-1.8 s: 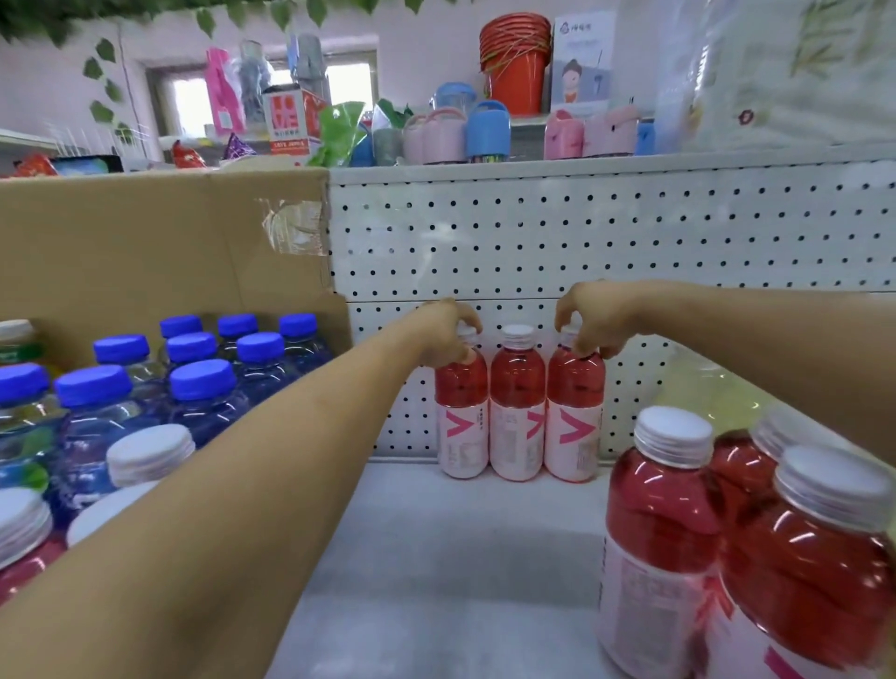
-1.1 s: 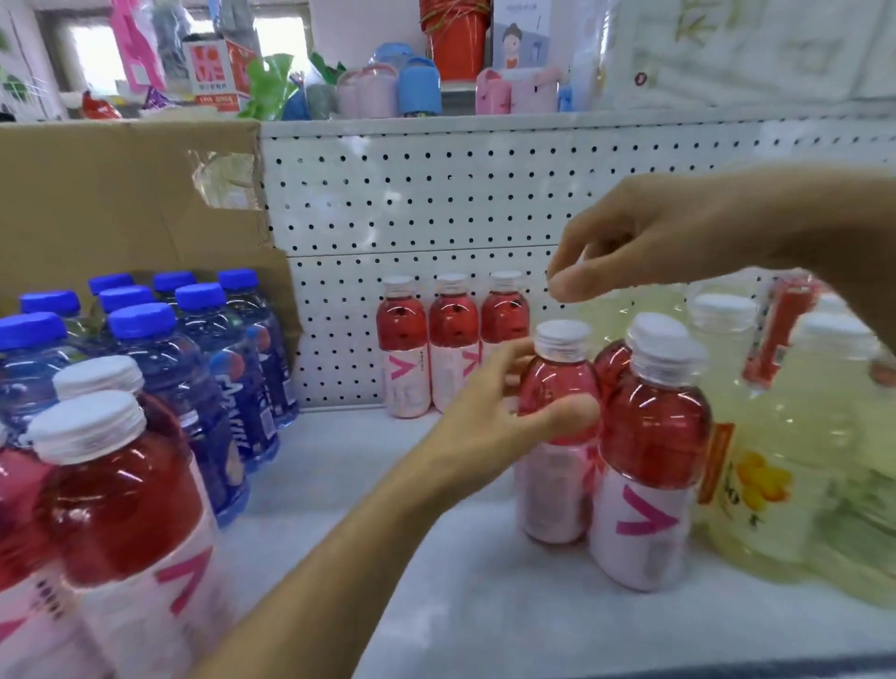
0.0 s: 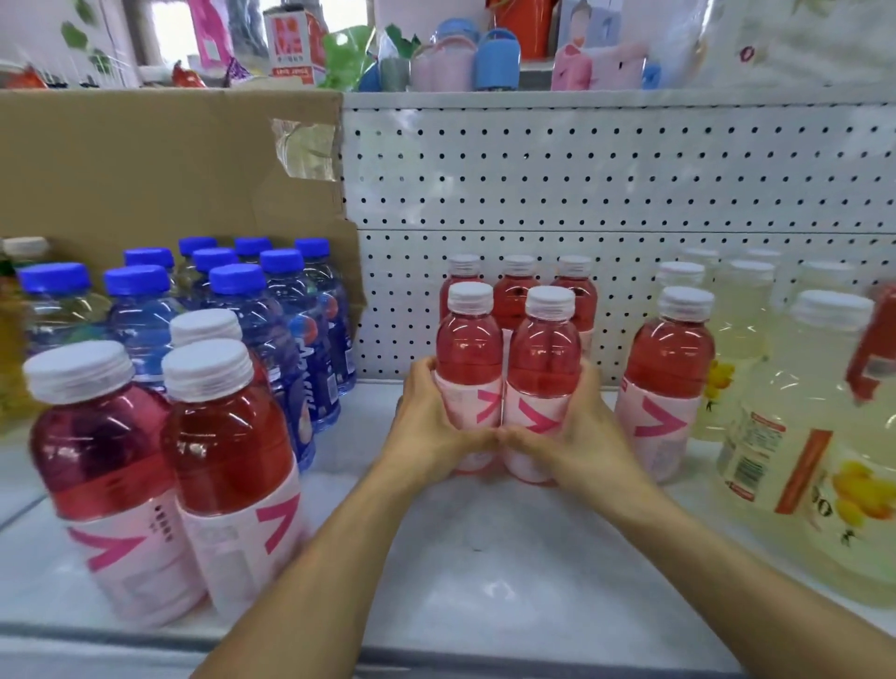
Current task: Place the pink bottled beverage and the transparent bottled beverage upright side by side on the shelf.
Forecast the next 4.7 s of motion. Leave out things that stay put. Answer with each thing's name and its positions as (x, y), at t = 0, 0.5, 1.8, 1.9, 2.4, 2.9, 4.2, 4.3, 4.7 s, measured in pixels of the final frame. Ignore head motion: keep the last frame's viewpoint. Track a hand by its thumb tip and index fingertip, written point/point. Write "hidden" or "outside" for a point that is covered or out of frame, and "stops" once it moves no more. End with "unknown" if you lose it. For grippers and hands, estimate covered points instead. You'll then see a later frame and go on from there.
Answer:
pink drink bottle with white cap: (470, 378) (464, 354) (459, 352) (458, 350) (458, 349) (470, 318) stops
pink drink bottle with white cap: (542, 385) (525, 355) (522, 335) stops
pink drink bottle with white cap: (664, 385) (664, 385) (600, 362) (599, 359) (590, 354) (596, 324) stops
pink drink bottle with white cap: (115, 487) (115, 487) (115, 487) (115, 487) (115, 487) (115, 487) (423, 386) (431, 385) (438, 386)
pink drink bottle with white cap: (235, 479) (235, 479) (235, 479) (235, 479) (235, 479) (235, 479) (529, 403) (530, 396) (532, 389)
left hand: (516, 443)/(453, 365) (485, 407)/(454, 348) (479, 411)/(446, 358) (479, 410)/(446, 358) (477, 409)/(446, 359) (485, 431)/(454, 363) (458, 465)/(417, 405) (468, 462)/(426, 403) (468, 477)/(424, 398)
right hand: (494, 437)/(551, 353) (498, 393)/(532, 353) (558, 390)/(607, 357) (558, 387)/(610, 356) (556, 389)/(602, 353) (503, 416)/(538, 341) (468, 456)/(531, 389) (469, 447)/(537, 381) (491, 449)/(546, 388)

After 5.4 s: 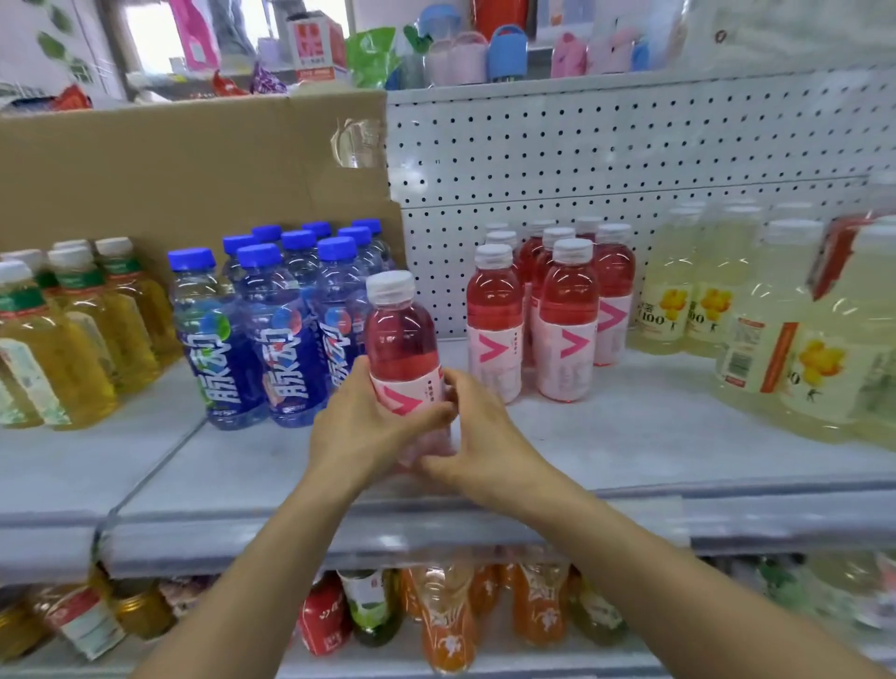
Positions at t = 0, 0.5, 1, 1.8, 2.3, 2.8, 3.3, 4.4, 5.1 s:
pink drink bottle with white cap: (494, 325) (494, 325) (497, 323) (533, 251) stops
pink drink bottle with white cap: (406, 371) (623, 358) (625, 317) (641, 319) stops
pale yellow C100 bottle: (837, 343) (837, 343) (837, 343) (837, 343) (846, 341) outside outside stops
pale yellow C100 bottle: (882, 378) (882, 378) (882, 378) (882, 378) outside outside outside stops
pale yellow C100 bottle: (767, 319) (767, 319) (767, 319) (767, 319) (768, 308) (843, 280) outside outside outside
pale yellow C100 bottle: (722, 280) (722, 280) (722, 280) (722, 280) (722, 280) (722, 280) (722, 280) (750, 275) (751, 276)
pale yellow C100 bottle: (791, 221) (791, 221) (791, 221) (791, 221) (791, 221) (791, 221) (791, 221) (818, 273) (823, 265)
left hand: (456, 408)/(405, 373) (526, 380)/(455, 326) (532, 375)/(498, 328) (706, 376)/(630, 291) outside/(749, 289) outside/(859, 297) outside (750, 230)/(740, 209) (753, 230)/(740, 207)
right hand: (401, 463)/(424, 375) (598, 419)/(626, 362) (616, 370)/(627, 328) (708, 364)/(724, 301) outside outside outside (807, 227)/(816, 219) (796, 221)/(802, 212)

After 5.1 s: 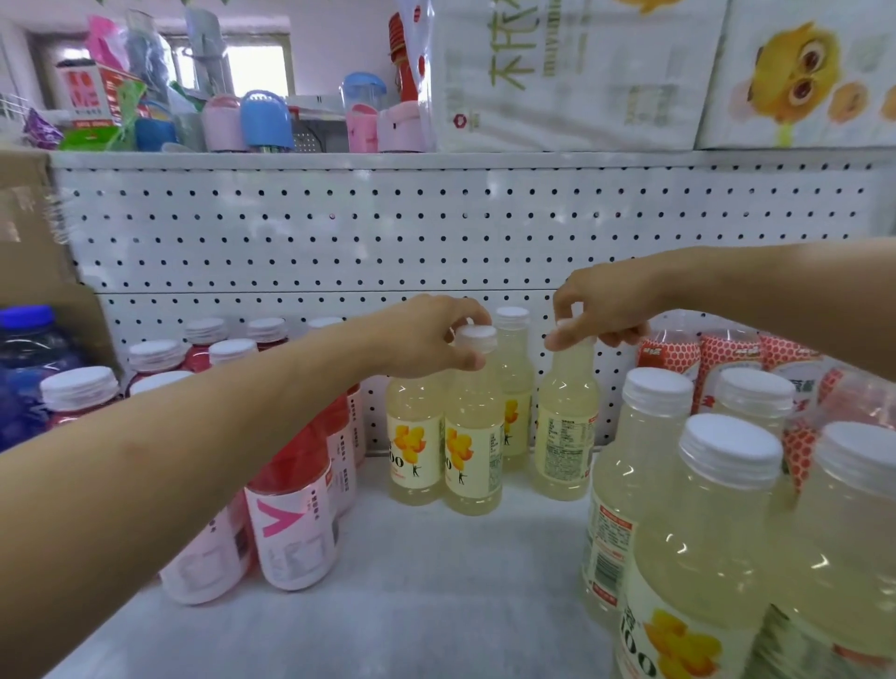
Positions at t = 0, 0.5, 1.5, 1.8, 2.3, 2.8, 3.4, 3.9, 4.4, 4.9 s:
pale yellow C100 bottle: (700, 574) (700, 574) (700, 574) (700, 574) (700, 574) (700, 574) (700, 574) (700, 574) (680, 574) (527, 527)
pale yellow C100 bottle: (833, 574) (833, 574) (833, 574) (833, 574) (833, 574) (833, 574) (833, 574) (833, 574) (833, 574) (763, 607)
pale yellow C100 bottle: (630, 483) (630, 483) (630, 483) (630, 483) (630, 483) (593, 476) (567, 428) (572, 425) (585, 419) (585, 419)
pale yellow C100 bottle: (416, 427) (416, 427) (430, 419) (441, 420) (445, 383) stops
pale yellow C100 bottle: (473, 423) (473, 421) (492, 423) (502, 422) (509, 467) stops
left hand: (486, 359)/(490, 323) (483, 359)/(489, 325) (449, 359)/(446, 320) (462, 360)/(456, 316) (625, 360)/(625, 322) (476, 362)/(469, 303) (470, 367)/(457, 303) (478, 377)/(461, 302) (815, 579)/(699, 478) (599, 611)/(532, 477)
right hand: (550, 348)/(569, 333) (564, 345)/(563, 323) (482, 361)/(474, 330) (492, 359)/(477, 327) (657, 341)/(606, 323) (593, 382)/(608, 374) (552, 357)/(597, 351) (555, 347)/(600, 335) (815, 367)/(786, 320) (725, 515)/(744, 454)

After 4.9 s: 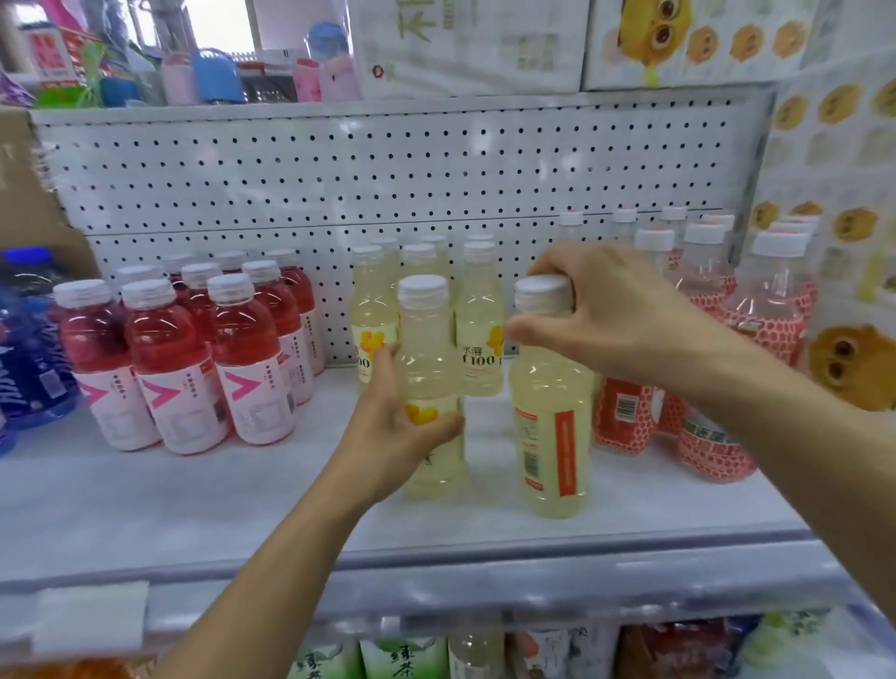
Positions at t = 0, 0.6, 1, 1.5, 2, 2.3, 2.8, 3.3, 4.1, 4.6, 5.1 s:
pale yellow C100 bottle: (428, 388) (353, 364) (361, 358) (369, 349) (361, 347) (362, 349) (361, 347) (361, 346) (470, 333) stops
pale yellow C100 bottle: (550, 399) (442, 369) (445, 359) (438, 348) (435, 355) stops
pale yellow C100 bottle: (573, 293) (573, 293) (573, 293) (573, 293) (552, 356) (545, 354) (518, 350) (497, 347) (584, 282) stops
red patterned lychee soda bottle: hidden (600, 338) (600, 338) (600, 338) (600, 338) (600, 338) (600, 338) (600, 338) (651, 343) (640, 349) (554, 372)
red patterned lychee soda bottle: (742, 371) (742, 371) (742, 371) (742, 371) (742, 371) (742, 371) (742, 371) (742, 371) (742, 371) (740, 365) (848, 366)
left hand: (459, 421)/(419, 340) (370, 427)/(340, 351) (378, 426)/(352, 364) (385, 414)/(359, 357) (385, 409)/(356, 363) (388, 406)/(357, 360) (389, 409)/(359, 365) (393, 405)/(350, 353) (716, 378)/(605, 309) (671, 387)/(628, 315) (612, 413)/(538, 320)
right hand: (503, 327)/(527, 295) (402, 406)/(429, 343) (402, 431)/(435, 370) (400, 413)/(433, 367) (528, 335)/(587, 274) (525, 301)/(561, 279) (473, 386)/(529, 343) (465, 398)/(514, 342) (801, 381)/(841, 292) (744, 265)/(747, 236) (839, 280)/(875, 260)

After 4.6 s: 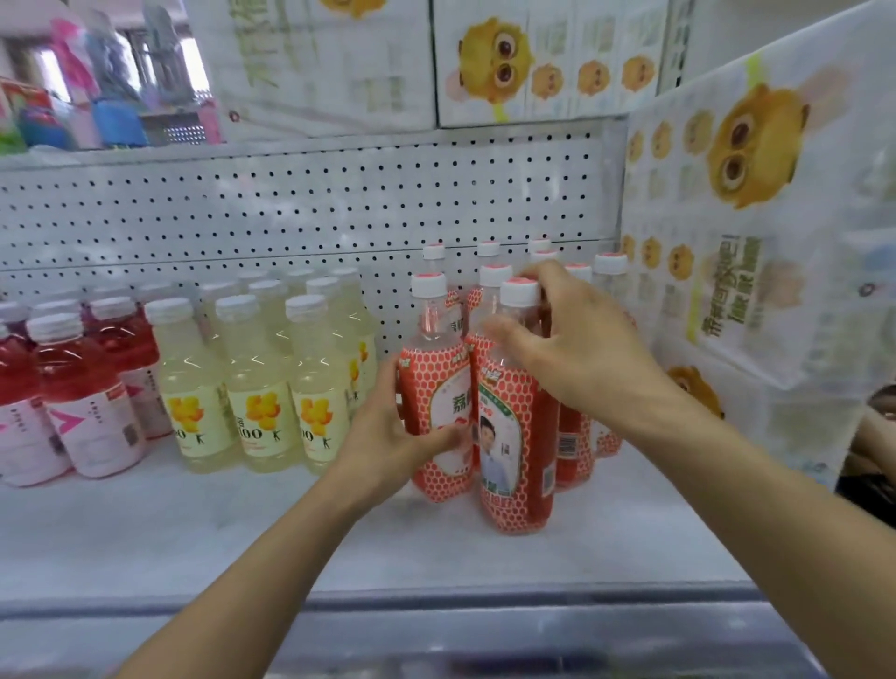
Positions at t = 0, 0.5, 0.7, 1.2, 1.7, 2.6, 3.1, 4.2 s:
red patterned lychee soda bottle: (437, 392) (345, 415) (337, 400) stops
red patterned lychee soda bottle: (517, 413) (626, 416) stops
red patterned lychee soda bottle: (487, 322) (487, 322) (487, 322) (487, 322) (484, 367) (453, 350) (439, 338) (443, 337)
red patterned lychee soda bottle: (520, 291) (520, 291) (520, 291) (520, 291) (520, 291) (518, 345) (495, 333) (487, 332)
left hand: (465, 432)/(425, 357) (386, 460)/(328, 362) (370, 361)/(270, 260) (462, 237)/(461, 213) (452, 263)/(445, 256) (466, 292)/(482, 265) (447, 285)/(444, 271) (455, 290)/(452, 269)
right hand: (483, 313)/(506, 282) (586, 328)/(621, 308) (562, 242)/(594, 230) (509, 249)/(504, 244) (483, 282)/(467, 274) (525, 285)/(515, 270) (508, 290)/(500, 278) (481, 281)/(518, 278)

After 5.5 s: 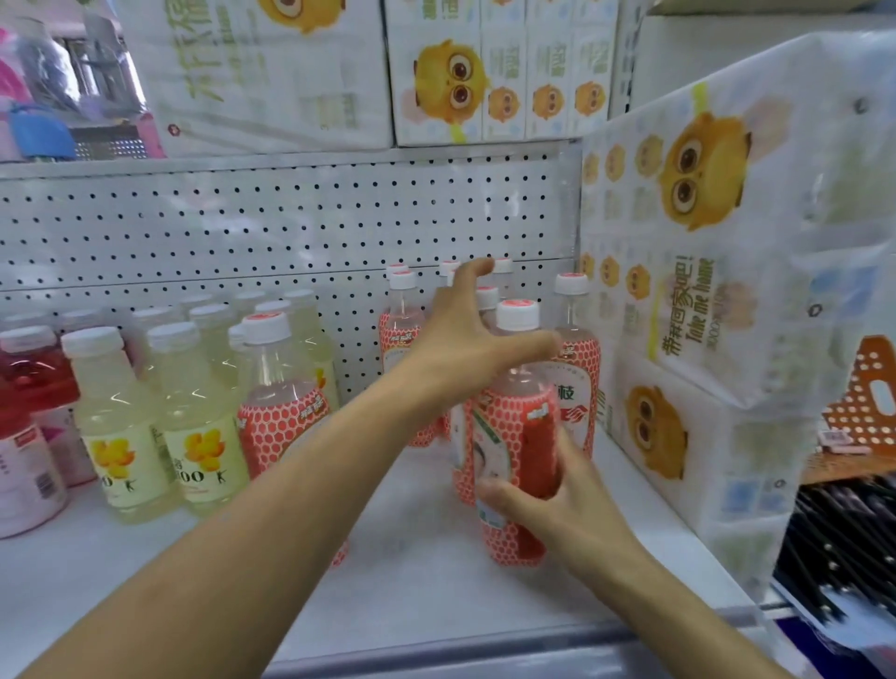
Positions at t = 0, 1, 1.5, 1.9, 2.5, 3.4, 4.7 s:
red patterned lychee soda bottle: (284, 413) (284, 413) (284, 413) (284, 413) (284, 413) (284, 413) (292, 436)
red patterned lychee soda bottle: (515, 441) (420, 433) (421, 431) (523, 406) (539, 403) (539, 388) (534, 378)
red patterned lychee soda bottle: (469, 434) (384, 448) (382, 440) (401, 410) (418, 393) (445, 388) (459, 386)
red patterned lychee soda bottle: (570, 371) (520, 358) (508, 325) stops
left hand: (568, 345)/(501, 255) (445, 322)/(410, 270) (468, 317)/(413, 274) (407, 297)/(354, 285) (463, 438)/(380, 392) (507, 457)/(419, 401) (370, 493)/(267, 448)
right hand: (468, 490)/(502, 408) (488, 421)/(503, 380) (374, 456)/(414, 379) (478, 425)/(520, 362) (490, 475)/(541, 397) (492, 457)/(538, 396) (508, 455)/(545, 394)

